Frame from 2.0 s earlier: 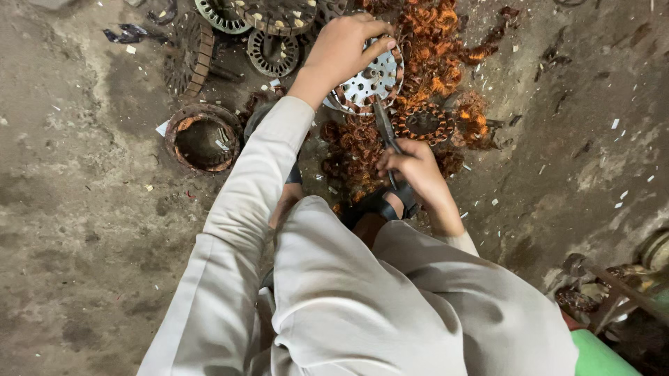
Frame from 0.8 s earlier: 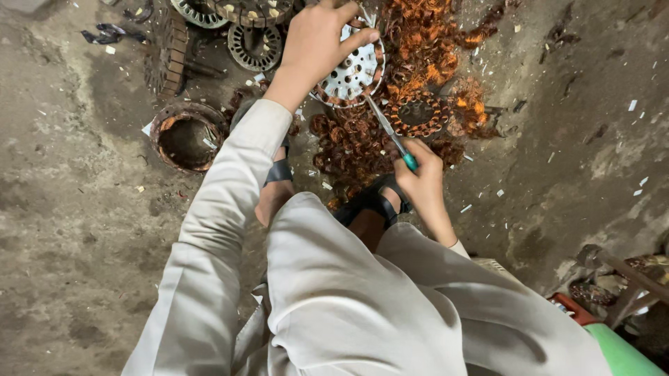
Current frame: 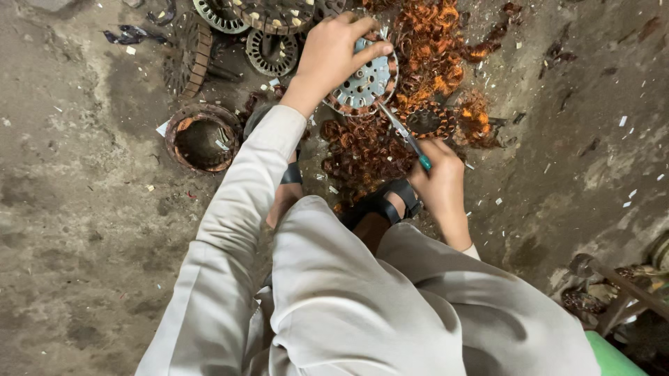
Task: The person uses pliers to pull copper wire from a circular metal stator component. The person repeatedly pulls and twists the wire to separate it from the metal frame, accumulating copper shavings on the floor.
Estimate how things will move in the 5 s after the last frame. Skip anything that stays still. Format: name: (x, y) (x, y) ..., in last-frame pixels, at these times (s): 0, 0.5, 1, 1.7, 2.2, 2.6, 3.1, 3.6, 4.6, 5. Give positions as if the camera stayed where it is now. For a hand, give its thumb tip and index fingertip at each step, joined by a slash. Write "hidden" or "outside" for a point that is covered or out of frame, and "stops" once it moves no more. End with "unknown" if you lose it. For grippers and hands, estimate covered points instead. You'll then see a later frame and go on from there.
long-nose pliers with green grip: (401, 129) (382, 144) (391, 131) (386, 146) (369, 148) (373, 143) (390, 142) (407, 176) (400, 168) (399, 153)
silver slotted stator disc: (360, 77) (361, 77) (365, 78) (360, 83) (354, 86) (356, 82) (366, 81) (368, 89) (376, 89) (374, 87)
left hand: (390, 51)/(371, 27) (389, 50)/(375, 29) (397, 51)/(383, 27) (391, 70)/(385, 44) (392, 83)/(383, 56) (396, 72)/(389, 49) (402, 56)/(388, 35) (409, 76)/(395, 50) (407, 44)/(393, 33) (412, 55)/(403, 51)
right hand: (424, 162)/(420, 148) (381, 177)/(375, 170) (389, 171)/(383, 157) (402, 174)/(382, 166) (376, 177)/(377, 170) (381, 175)/(379, 165) (389, 171)/(398, 161) (398, 204)/(414, 199) (408, 206)/(392, 190) (414, 182)/(401, 177)

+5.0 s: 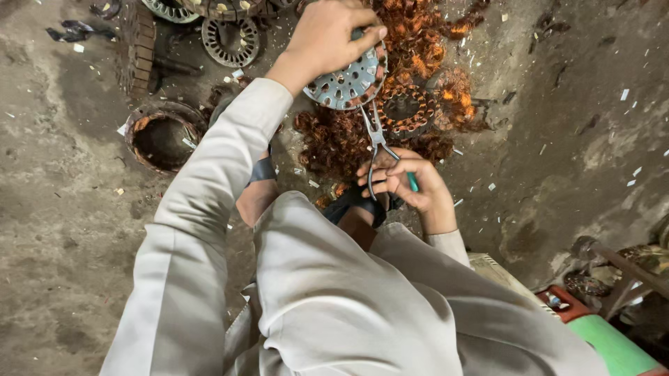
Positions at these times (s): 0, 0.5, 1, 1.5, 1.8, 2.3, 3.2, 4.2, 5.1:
long-nose pliers with green grip: (377, 140) (368, 133) (370, 143) (372, 137) (363, 130) (368, 146) (402, 130) (386, 134) (377, 138)
left hand: (381, 34)/(372, 30) (383, 36)/(374, 29) (386, 42)/(377, 40) (391, 43)/(378, 38) (401, 47)/(393, 37) (387, 39)/(380, 37) (377, 24)/(349, 5) (386, 43)/(374, 36) (383, 38)/(377, 28)
right hand: (395, 169)/(381, 165) (378, 162)/(380, 155) (389, 174)/(364, 168) (388, 156)/(374, 154) (368, 163)/(369, 153) (376, 190)/(378, 174) (409, 163)/(393, 150) (404, 157)/(391, 160) (401, 171)/(376, 161)

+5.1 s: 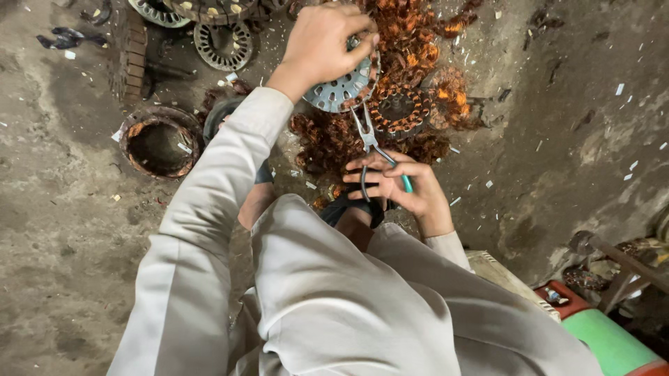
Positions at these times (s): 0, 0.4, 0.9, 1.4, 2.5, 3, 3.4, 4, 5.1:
long-nose pliers with green grip: (369, 140) (370, 129) (355, 128) (365, 132) (425, 126) (384, 144) (370, 135) (370, 136) (361, 130)
left hand: (373, 39)/(367, 29) (375, 37)/(367, 28) (371, 35)/(365, 26) (373, 42)/(364, 35) (368, 44)/(366, 34) (375, 37)/outside (377, 23)/(361, 19) (373, 21)/(361, 18) (372, 16)/(360, 16)
right hand: (394, 172)/(369, 163) (381, 158)/(376, 147) (346, 164)/(336, 146) (379, 160)/(371, 158) (401, 162)/(403, 136) (390, 186)/(374, 169) (386, 170)/(371, 162) (388, 165)/(370, 166) (363, 159)/(365, 149)

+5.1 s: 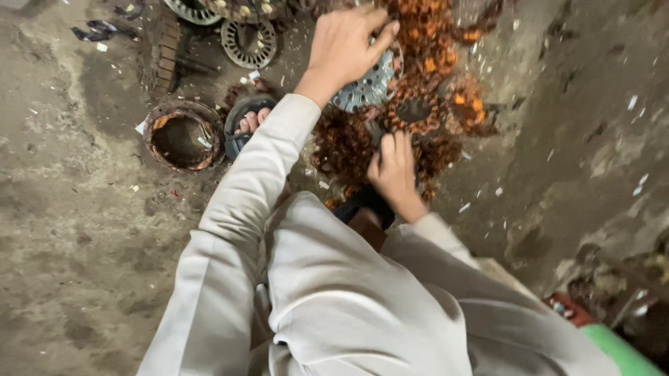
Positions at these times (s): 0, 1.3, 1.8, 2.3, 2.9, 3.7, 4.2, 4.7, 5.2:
long-nose pliers with green grip: (376, 136) (398, 153) (387, 150) (392, 149) (382, 143) (421, 159) (400, 156) (395, 151) (398, 145)
silver slotted stator disc: (363, 75) (374, 82) (379, 79) (378, 80) (380, 78) (376, 77) (374, 80) (382, 81) (380, 78)
left hand: (396, 26)/(383, 25) (418, 35)/(407, 9) (418, 29)/(399, 33) (414, 28)/(398, 27) (414, 25)/(401, 23) (411, 18)/(396, 16) (420, 36)/(395, 33) (418, 34)/(401, 31) (417, 37)/(398, 38)
right hand: (376, 164)/(379, 155) (402, 190)/(388, 178) (401, 184)/(384, 176) (407, 183)/(389, 173) (379, 176)/(379, 169) (419, 202)/(417, 191) (411, 195)/(391, 181) (411, 184)/(395, 176) (414, 172)/(397, 171)

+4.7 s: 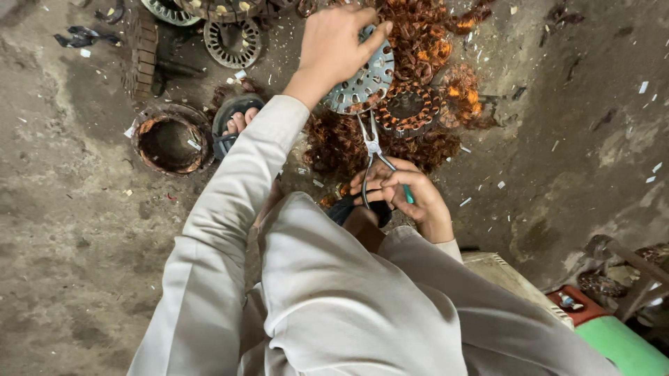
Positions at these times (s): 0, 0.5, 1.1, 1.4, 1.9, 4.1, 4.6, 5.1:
long-nose pliers with green grip: (373, 148) (376, 142) (367, 142) (370, 137) (373, 137) (375, 186) (371, 187) (369, 181)
dark copper-wound stator with shaft: (406, 108) (406, 108) (406, 108) (406, 108) (406, 108) (406, 108) (412, 112) (420, 80)
right hand: (391, 182)/(374, 175) (394, 169)/(376, 169) (368, 171)/(364, 165) (378, 174)/(372, 163) (381, 157)/(385, 151) (373, 215)/(369, 200) (366, 213)/(364, 205) (366, 211)/(364, 203)

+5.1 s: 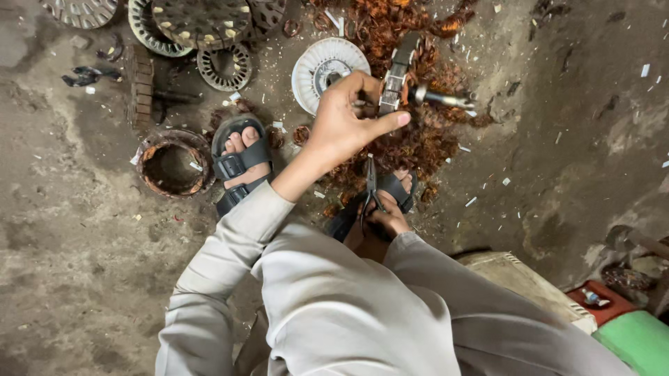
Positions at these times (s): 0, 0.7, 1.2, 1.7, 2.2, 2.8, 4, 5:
long-nose pliers with green grip: (371, 186) (368, 183) (368, 186) (371, 183) (371, 185) (386, 178) (353, 131) (365, 135)
dark copper-wound stator with shaft: (398, 81) (330, 51) (257, 25) (301, 24) (329, 52) (346, 75) (328, 80) (331, 74)
left hand: (402, 121)/(377, 104) (327, 102)/(336, 83) (268, 35)/(249, 25) (327, 66)/(300, 36) (345, 86)/(332, 54) (343, 125)/(355, 110) (344, 29)/(331, 22) (333, 29)/(323, 26)
right hand: (371, 216)/(368, 208) (367, 214)/(364, 208) (368, 216)/(364, 209) (369, 214)/(365, 208) (370, 216)/(366, 208) (378, 208)/(377, 198) (357, 156)/(357, 152) (377, 167)/(370, 166)

